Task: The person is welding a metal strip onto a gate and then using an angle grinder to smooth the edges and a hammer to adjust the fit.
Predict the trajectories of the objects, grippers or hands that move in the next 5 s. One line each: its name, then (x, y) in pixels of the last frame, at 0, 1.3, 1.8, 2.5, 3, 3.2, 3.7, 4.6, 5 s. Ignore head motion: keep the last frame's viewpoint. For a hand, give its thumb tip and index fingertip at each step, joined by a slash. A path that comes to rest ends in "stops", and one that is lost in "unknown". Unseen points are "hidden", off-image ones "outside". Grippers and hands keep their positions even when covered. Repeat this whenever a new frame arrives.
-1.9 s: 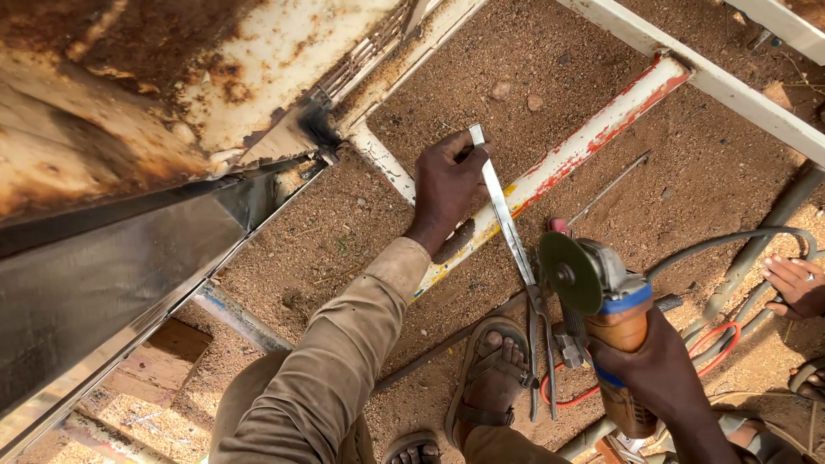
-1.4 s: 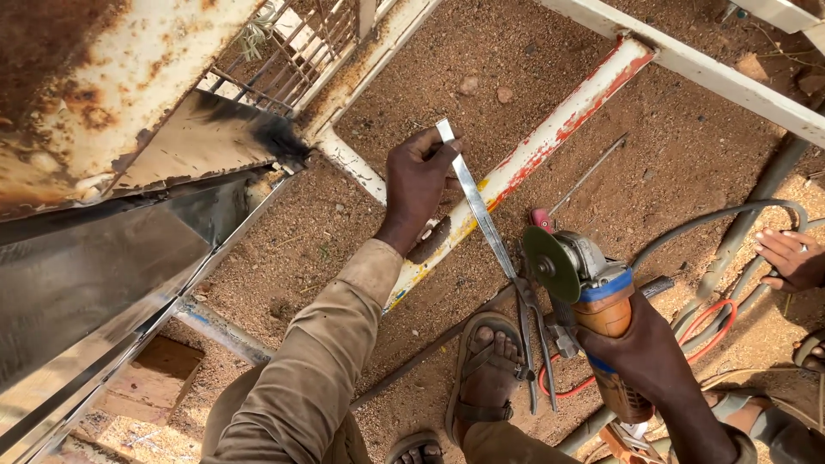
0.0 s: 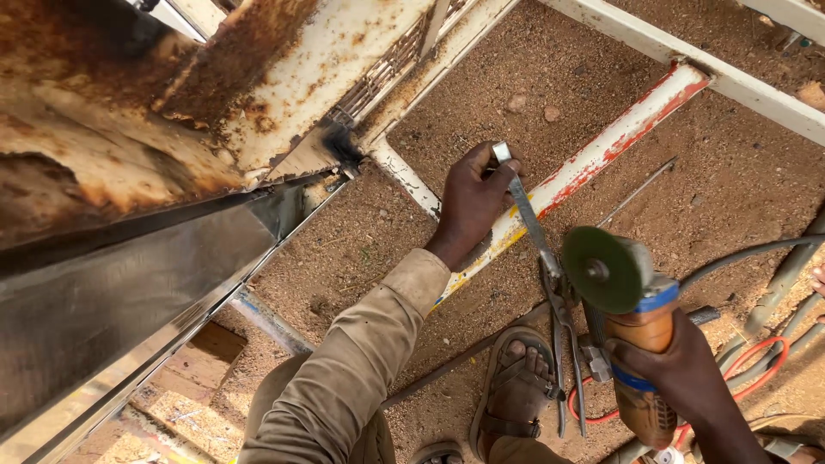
thin silver metal strip: (526, 211) (573, 400) (444, 360) (439, 350) (434, 319) (434, 324) (496, 320) (397, 274) (369, 236)
angle grinder with green disc: (637, 327) outside outside outside hidden hidden hidden hidden hidden
long metal tongs: (562, 333) (562, 333) (562, 333) (562, 333) (562, 333) (562, 333) (562, 333) (541, 311) (535, 320)
left hand: (510, 163)/(517, 156) (520, 322)/(552, 334) (318, 297)/(350, 311) (313, 290)/(346, 305) (300, 274)/(338, 293) (288, 292)/(336, 316) (346, 298)/(402, 328) (320, 278)/(328, 265) (347, 311)/(350, 300)
right hand: (608, 347)/(627, 316) (720, 373)/(682, 342) (723, 323)/(686, 298) (724, 325)/(664, 323) (813, 374)/(731, 347) (787, 351)/(740, 337) (584, 333)/(568, 325) (530, 336)/(556, 316) (530, 334)/(541, 320)

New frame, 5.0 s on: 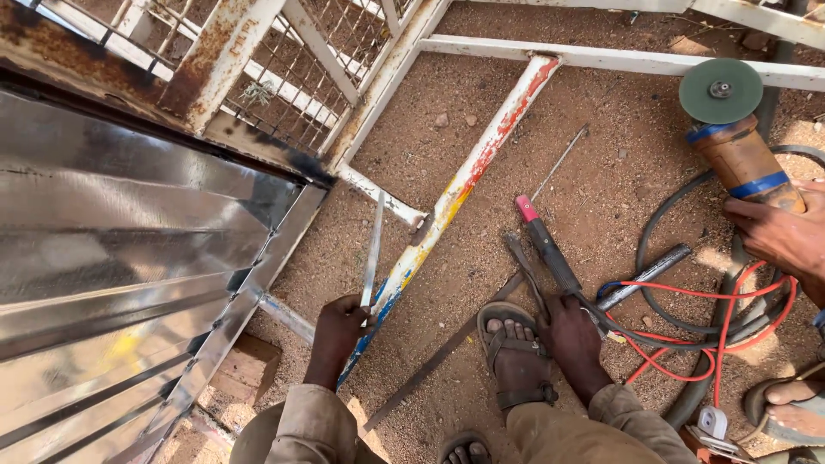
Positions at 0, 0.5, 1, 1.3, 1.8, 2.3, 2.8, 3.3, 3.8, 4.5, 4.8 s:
thin silver metal strip: (374, 253) (423, 252) (451, 259) (459, 263) (473, 274) (466, 268) (467, 264) (474, 285) (497, 306) (437, 272) (452, 278)
long metal tongs: (540, 299) (555, 307) (543, 292) (540, 292) (551, 298) (550, 299) (555, 286) (546, 290) (533, 296) (549, 312) (534, 301)
left hand: (367, 311)/(371, 305) (406, 311)/(415, 315) (425, 324)/(434, 328) (432, 327)/(441, 330) (455, 340)/(465, 342) (449, 336)/(459, 338) (441, 329)/(452, 337) (468, 337)/(479, 360) (512, 359)/(529, 376) (420, 337)/(419, 367) (424, 336)/(424, 367)
right hand: (541, 315)/(549, 300) (550, 326)/(540, 305) (538, 306)/(542, 295) (532, 302)/(539, 287) (537, 300)/(530, 281) (534, 302)/(524, 295) (540, 291)/(543, 275) (534, 296)/(545, 281) (519, 304)/(529, 289) (529, 310)/(518, 304) (530, 304)/(534, 293)

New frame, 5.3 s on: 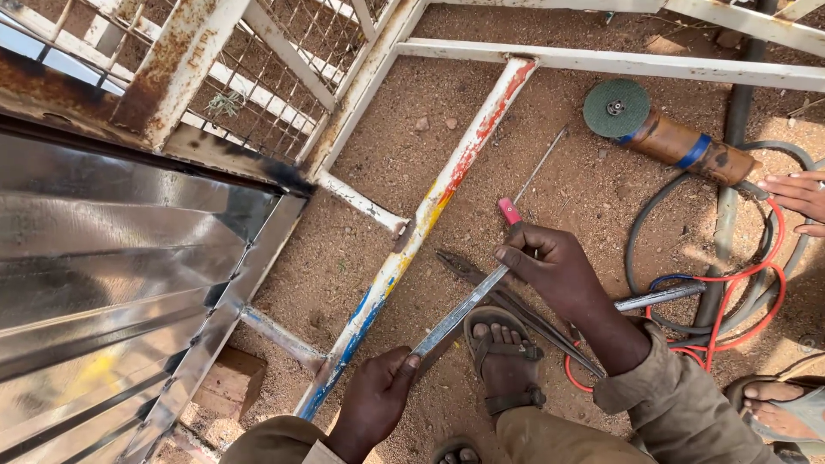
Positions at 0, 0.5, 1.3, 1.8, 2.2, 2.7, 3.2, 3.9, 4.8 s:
thin silver metal strip: (459, 313) (469, 323) (469, 324) (447, 304) (438, 297) (430, 294) (430, 280) (435, 292) (445, 313)
long metal tongs: (513, 307) (513, 307) (513, 307) (513, 307) (518, 305) (513, 307) (527, 296) (529, 288) (523, 293)
left hand: (415, 356)/(409, 383) (420, 368)/(408, 394) (423, 364)/(412, 394) (412, 349)/(409, 378) (406, 343)/(404, 365) (400, 345)/(395, 370) (402, 336)/(399, 362) (408, 347)/(408, 377) (444, 360)/(455, 386)
right hand: (500, 256)/(504, 264) (518, 277)/(520, 286) (517, 276)/(517, 289) (543, 296)/(533, 286) (527, 310)/(526, 301) (499, 301)/(503, 289) (509, 301)/(514, 283) (524, 306)/(531, 289) (531, 306)/(538, 287)

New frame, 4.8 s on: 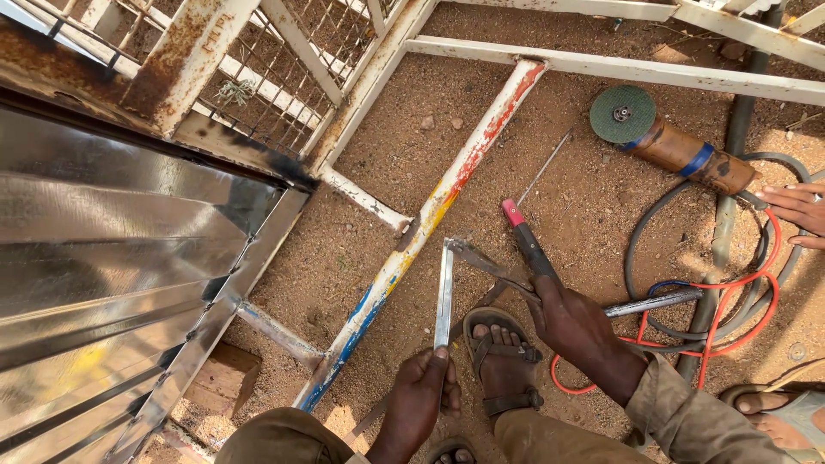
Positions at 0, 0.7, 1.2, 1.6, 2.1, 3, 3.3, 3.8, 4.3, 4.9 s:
thin silver metal strip: (445, 305) (451, 334) (426, 314) (415, 293) (415, 296) (420, 293) (420, 292) (428, 295) (436, 295) (417, 303)
long metal tongs: (526, 286) (524, 286) (510, 315) (516, 300) (517, 296) (516, 309) (514, 311) (511, 310) (514, 322) (503, 311)
left hand: (443, 352)/(454, 378) (455, 360)/(460, 389) (432, 336)/(439, 358) (420, 327)/(431, 352) (426, 329)/(439, 353) (426, 329)/(437, 354) (426, 326)/(437, 352) (430, 329)/(440, 354) (437, 329)/(446, 358) (428, 335)/(441, 357)
right hand: (531, 301)/(539, 282) (542, 300)/(536, 266) (535, 320)/(515, 294) (542, 310)/(520, 278) (535, 304)/(516, 272) (523, 334)/(513, 292) (512, 329)/(509, 295) (508, 324)/(499, 291) (497, 336)/(506, 320) (493, 319)/(499, 301)

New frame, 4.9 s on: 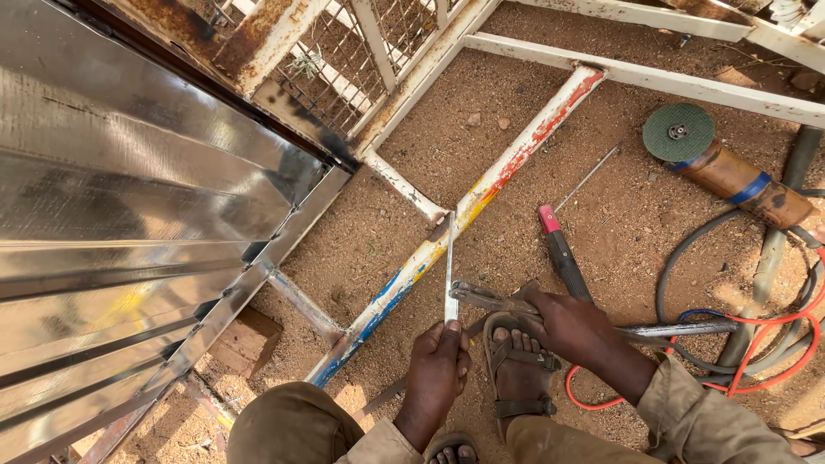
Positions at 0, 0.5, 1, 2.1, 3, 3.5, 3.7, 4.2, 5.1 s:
thin silver metal strip: (450, 291) (456, 296) (456, 305) (292, 206) (298, 140) (321, 158) (319, 154) (314, 155) (329, 151)
long metal tongs: (535, 313) (536, 315) (553, 301) (498, 333) (491, 330) (490, 331) (487, 329) (490, 328) (479, 333)
left hand: (456, 325)/(467, 348) (459, 330)/(471, 357) (467, 341)/(475, 359) (253, 217)/(248, 201) (242, 118)/(239, 98) (260, 123)/(240, 100) (271, 130)/(246, 121) (265, 132)/(246, 133) (278, 126)/(262, 146)
right hand: (522, 319)/(530, 303) (528, 332)/(533, 308) (546, 303)/(542, 285) (489, 342)/(493, 320) (486, 330)/(487, 325) (483, 330)/(486, 326) (483, 329)/(485, 324) (487, 329)/(489, 323) (490, 337)/(497, 314)

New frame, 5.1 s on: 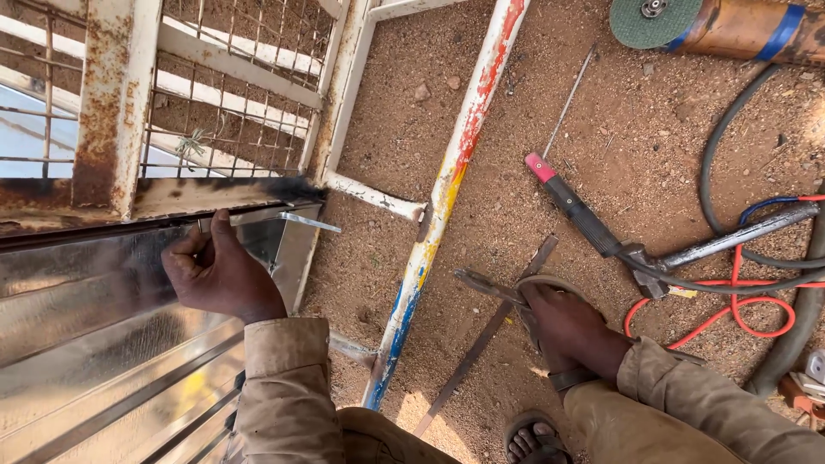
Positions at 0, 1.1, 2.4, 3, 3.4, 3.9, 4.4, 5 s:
thin silver metal strip: (278, 214) (284, 192) (285, 178) (284, 182) (286, 183) (283, 183) (317, 235) (289, 253)
red-tipped welding electrode holder: (576, 210) (569, 199) (622, 318) (614, 310) (562, 319) (518, 295) (558, 298) (558, 270)
left hand: (219, 217)/(211, 244) (221, 201)/(213, 219) (238, 205)/(225, 220) (241, 207)/(223, 228) (244, 207)/(232, 226) (249, 214)/(233, 227) (317, 296)/(288, 297) (294, 258)/(275, 263)
right hand: (524, 312)/(524, 285) (571, 230)/(589, 192) (627, 333)/(633, 294) (619, 324)/(622, 286) (574, 331)/(569, 290) (520, 308)/(521, 274) (564, 316)/(557, 279) (561, 282)/(561, 251)

